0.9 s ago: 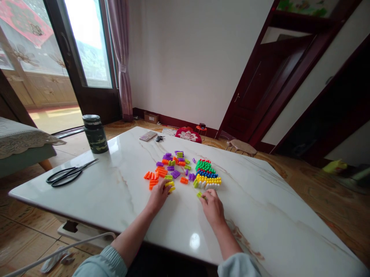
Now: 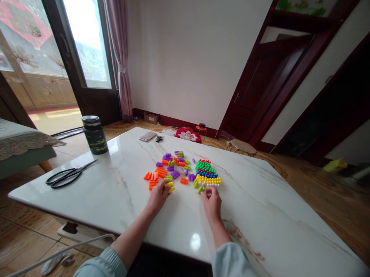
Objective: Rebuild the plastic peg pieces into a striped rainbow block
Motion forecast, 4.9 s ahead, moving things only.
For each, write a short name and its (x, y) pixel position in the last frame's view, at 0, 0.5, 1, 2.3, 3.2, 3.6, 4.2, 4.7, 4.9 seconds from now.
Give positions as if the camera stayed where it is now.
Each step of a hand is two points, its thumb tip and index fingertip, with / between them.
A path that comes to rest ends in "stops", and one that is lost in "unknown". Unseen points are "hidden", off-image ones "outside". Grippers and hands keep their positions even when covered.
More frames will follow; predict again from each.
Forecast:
yellow peg piece: (170, 186) (170, 187) (172, 188) (213, 189) (222, 184) stops
left hand: (172, 185)/(172, 184) (172, 185)/(171, 184) (172, 190)/(173, 183) (178, 191)/(179, 193) (177, 190)/(178, 194) (183, 185)/(188, 179) (195, 187)/(198, 182) stops
right hand: (203, 191)/(204, 190) (199, 196)/(195, 191) (196, 198)/(193, 192) (210, 192)/(216, 186) (223, 187)/(224, 186) (211, 194)/(210, 191) (203, 189)/(202, 187) (205, 190)/(207, 192) (204, 192)/(203, 196)

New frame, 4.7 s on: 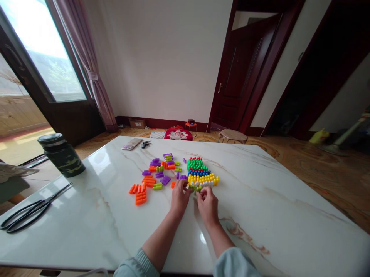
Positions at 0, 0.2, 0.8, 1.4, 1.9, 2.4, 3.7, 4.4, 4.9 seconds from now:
lime green peg piece: (157, 186) (157, 186) (157, 186) (169, 198) (181, 210) (179, 212) (205, 199) (204, 189) (203, 189)
orange peg piece: (149, 182) (149, 182) (149, 182) (149, 182) (165, 195) (156, 189) (149, 185) stops
left hand: (189, 190)/(189, 185) (188, 192)/(189, 187) (188, 190)/(189, 186) (170, 189)/(173, 182) (177, 212)/(184, 207) (168, 205)/(168, 200) (166, 200)/(164, 191) stops
right hand: (198, 192)/(200, 193) (197, 194)/(197, 198) (196, 195)/(193, 194) (190, 207)/(188, 209) (182, 214)/(179, 202) (182, 215)/(181, 213) (201, 200)/(202, 198) (206, 192)/(206, 189) (204, 191)/(206, 193)

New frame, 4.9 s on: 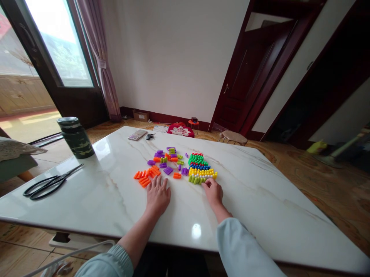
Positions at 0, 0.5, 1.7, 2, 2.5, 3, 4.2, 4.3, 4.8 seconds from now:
lime green peg piece: (180, 162) (180, 162) (180, 162) (180, 162) (180, 162) (180, 162) (179, 166) (179, 166) (174, 169)
left hand: (168, 187)/(166, 179) (167, 189)/(167, 180) (171, 171)/(172, 171) (162, 160)/(164, 160) (169, 172)/(169, 171) (179, 165)/(184, 157) (176, 171)/(184, 163) (176, 171)/(184, 164) (170, 173)/(178, 166)
right hand: (203, 183)/(205, 185) (193, 193)/(196, 198) stops

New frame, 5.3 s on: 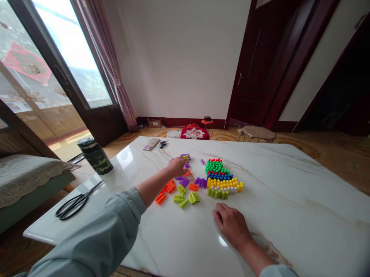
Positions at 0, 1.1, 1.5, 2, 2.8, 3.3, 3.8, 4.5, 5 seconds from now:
lime green peg piece: (186, 158) (193, 164) (198, 177) (209, 231) (206, 231) (238, 201) (234, 195) (233, 197) (233, 197)
left hand: (187, 172)/(189, 164) (194, 166)/(192, 162) (196, 182)/(197, 172) (201, 226)/(214, 222) (200, 220)/(208, 224) (200, 219)/(206, 225) (200, 219)/(207, 224) (199, 219)/(206, 221) (201, 218)/(209, 210)
right hand: (216, 210)/(217, 215) (217, 211)/(217, 215) (214, 211)/(216, 205) (211, 218)/(209, 219) (211, 238)/(207, 224) (235, 203)/(239, 197) (232, 197)/(239, 191) (205, 200)/(202, 198) (196, 197)/(195, 192)

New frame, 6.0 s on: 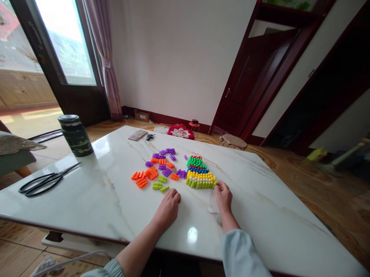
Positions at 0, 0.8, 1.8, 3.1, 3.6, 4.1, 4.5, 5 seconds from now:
lime green peg piece: (162, 179) (162, 179) hidden (204, 191) (203, 188) (199, 186) stops
left hand: (173, 204)/(180, 205) (174, 204)/(180, 205) (170, 192)/(173, 190) (179, 191)/(178, 195) (179, 191)/(178, 194) (178, 190)/(178, 193) (173, 191)/(178, 187) (169, 187)/(175, 185)
right hand: (217, 185)/(218, 181) (223, 185)/(220, 181) (181, 203)/(180, 192) (205, 193)/(205, 189) (207, 190)/(207, 186) (202, 195)/(197, 192) (177, 202)/(173, 190) (175, 203)/(169, 201)

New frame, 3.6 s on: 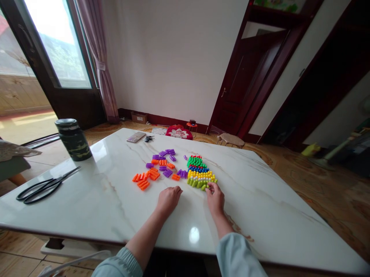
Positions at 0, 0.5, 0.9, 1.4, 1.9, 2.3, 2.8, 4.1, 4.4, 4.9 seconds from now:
lime green peg piece: hidden hidden hidden hidden hidden hidden hidden (179, 192) (180, 193) (218, 189)
small lime green peg piece: hidden hidden (178, 197) (175, 202) (217, 195) (213, 190) (207, 186) stops
left hand: (181, 191)/(180, 194) (180, 190)/(180, 193) (175, 191)/(179, 187) (171, 188)/(176, 185) (173, 189)/(178, 187) (173, 189)/(178, 187) (170, 190)/(176, 185) (176, 191)/(180, 190) stops
right hand: (208, 188)/(208, 185) (204, 194)/(199, 191) (180, 202)/(175, 191) (177, 203)/(172, 202) (214, 195)/(214, 193) (212, 191)/(214, 188) (186, 201)/(183, 189) (180, 197)/(178, 188) (179, 198)/(178, 190) (217, 190)/(219, 189)

